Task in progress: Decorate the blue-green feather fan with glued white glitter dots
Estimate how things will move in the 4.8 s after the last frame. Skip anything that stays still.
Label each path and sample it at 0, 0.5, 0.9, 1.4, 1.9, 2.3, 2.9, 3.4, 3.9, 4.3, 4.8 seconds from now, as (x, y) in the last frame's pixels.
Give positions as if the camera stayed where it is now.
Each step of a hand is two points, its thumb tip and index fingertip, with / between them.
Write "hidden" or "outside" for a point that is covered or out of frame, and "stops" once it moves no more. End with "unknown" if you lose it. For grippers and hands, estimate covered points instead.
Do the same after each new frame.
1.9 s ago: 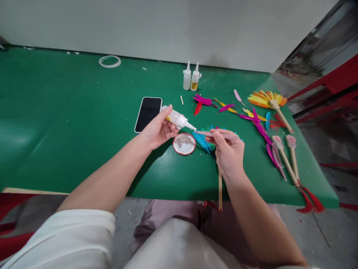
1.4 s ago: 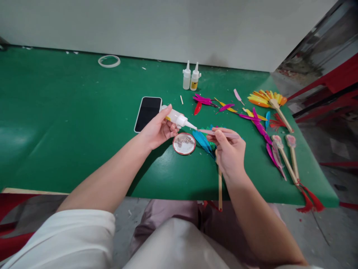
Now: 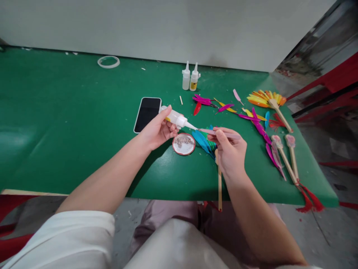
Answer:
white glue bottle with yellow label: (176, 118) (177, 119) (177, 119) (177, 118) (177, 119) (179, 121) (190, 96) (206, 104) (213, 128) stops
pink tweezers: (219, 134) (219, 134) (219, 134) (219, 134) (219, 134) (224, 131) (261, 130) (234, 135) stops
left hand: (172, 101)/(182, 117) (173, 101)/(184, 119) (169, 99)/(183, 117) (170, 100)/(182, 118) (170, 99)/(182, 120) (179, 110)/(186, 123) (186, 94)/(189, 96) (221, 120)/(214, 112) (211, 139)/(214, 135) stops
right hand: (217, 130)/(216, 130) (217, 131)/(216, 130) (217, 130)/(216, 130) (216, 131)/(215, 131) (218, 130)/(216, 130) (223, 127)/(222, 127) (256, 126)/(254, 125) (230, 131)/(226, 135) (227, 133)/(224, 136) stops

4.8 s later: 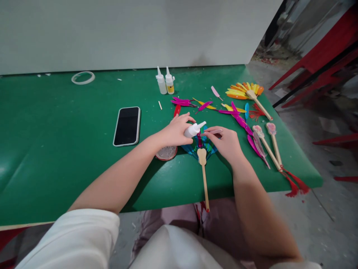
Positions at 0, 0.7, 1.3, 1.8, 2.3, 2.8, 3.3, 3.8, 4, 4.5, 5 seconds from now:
white glue bottle with yellow label: (193, 131) (194, 133) (190, 127) (167, 100) (184, 109) (180, 111) (134, 129) (120, 131) stops
pink tweezers: (211, 134) (214, 132) (223, 125) (227, 125) (221, 127) (223, 127) (211, 124) (194, 127) (193, 128) stops
left hand: (190, 141)/(194, 135) (190, 143)/(196, 135) (190, 135)/(194, 129) (175, 103)/(171, 101) (197, 121)/(197, 111) (194, 123)/(188, 116) (140, 128)/(136, 124) (114, 112)/(125, 125) (113, 111)/(127, 128) (110, 111)/(130, 129) (110, 109)/(128, 128)
right hand: (205, 132)/(203, 135) (209, 130)/(208, 133) (218, 124)/(216, 123) (221, 124)/(220, 120) (214, 129)/(213, 123) (217, 126)/(216, 123) (205, 122)/(204, 120) (182, 124)/(189, 129) (185, 123)/(189, 131) (186, 124)/(188, 132) (184, 126)/(186, 133)

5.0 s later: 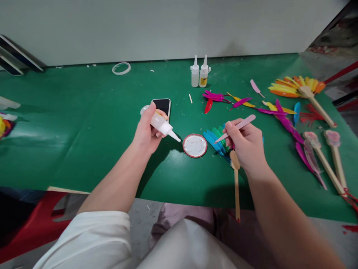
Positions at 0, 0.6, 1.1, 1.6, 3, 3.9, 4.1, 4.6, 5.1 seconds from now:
white glue bottle with yellow label: (159, 123) (160, 120) (145, 129) (147, 129) (156, 107) (159, 109) (159, 109) (160, 110) (170, 117)
pink tweezers: (235, 129) (224, 132) (223, 133) (228, 149) (227, 134) (208, 137) (208, 138) (207, 139) (211, 137)
left hand: (153, 98)/(164, 119) (145, 102)/(162, 114) (140, 103)/(158, 122) (146, 106)/(163, 121) (135, 100)/(157, 104) (139, 101)/(161, 105) (139, 100)/(162, 104) (140, 99)/(164, 105) (157, 104)/(175, 115)
right hand: (226, 122)/(225, 131) (214, 132)/(210, 131) (214, 133)/(210, 133) (219, 144)/(223, 160) (216, 131)/(211, 136) (202, 137)/(198, 138) (202, 138)/(198, 139) (201, 138)/(198, 139) (203, 137)/(200, 138)

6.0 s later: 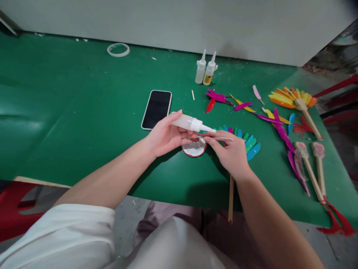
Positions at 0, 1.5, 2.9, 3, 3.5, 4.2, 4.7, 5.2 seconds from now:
pink tweezers: (216, 138) (213, 139) (217, 139) (217, 139) (218, 138) (220, 137) (228, 133) (227, 134)
right hand: (205, 137)/(202, 137) (204, 139)/(201, 138) (206, 140)/(203, 137) (205, 140)/(201, 136) (207, 139)/(204, 136) (208, 136)/(207, 134) (219, 131)/(217, 131) (218, 132)/(215, 132)

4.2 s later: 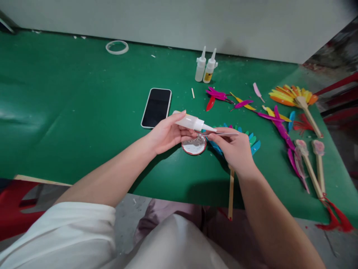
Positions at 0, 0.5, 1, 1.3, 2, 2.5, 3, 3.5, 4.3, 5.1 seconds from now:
pink tweezers: (220, 134) (228, 130) (227, 132) (224, 133) (222, 133) (222, 134) (214, 145) stops
left hand: (186, 109)/(196, 121) (183, 108)/(194, 119) (184, 109)/(194, 120) (184, 109)/(194, 120) (184, 109)/(193, 121) (186, 111)/(195, 120) (179, 103)/(193, 117) stops
right hand: (208, 134)/(207, 133) (220, 129)/(217, 129) (218, 130)/(215, 130) (215, 131)/(212, 133) (213, 132)/(212, 135) (213, 132)/(211, 136) (204, 145)/(201, 147) stops

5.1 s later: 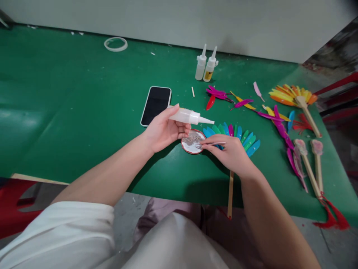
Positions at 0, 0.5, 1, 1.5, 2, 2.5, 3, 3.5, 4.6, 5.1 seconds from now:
white glue bottle with yellow label: (187, 116) (187, 116) (187, 116) (190, 121) (187, 121) (186, 121) (186, 121) (186, 122) (193, 126) (189, 114)
pink tweezers: (211, 143) (211, 144) (218, 141) (251, 134) (248, 136) (246, 137) (246, 137) (246, 137) (337, 127) (345, 130)
left hand: (178, 100)/(193, 115) (178, 101)/(193, 114) (179, 102)/(193, 116) (183, 108)/(197, 120) (178, 103)/(193, 123) (175, 103)/(189, 124) (175, 102)/(190, 123) (176, 103)/(189, 123) (189, 127)/(198, 122) (180, 108)/(191, 106)
right hand: (204, 145)/(198, 146) (203, 145)/(199, 146) (207, 142)/(205, 144) (241, 133)/(238, 131) (237, 134)/(237, 132) (235, 135)/(233, 133) (236, 135)/(234, 133) (236, 135)/(234, 133) (324, 120)/(325, 115) (334, 122)/(334, 118)

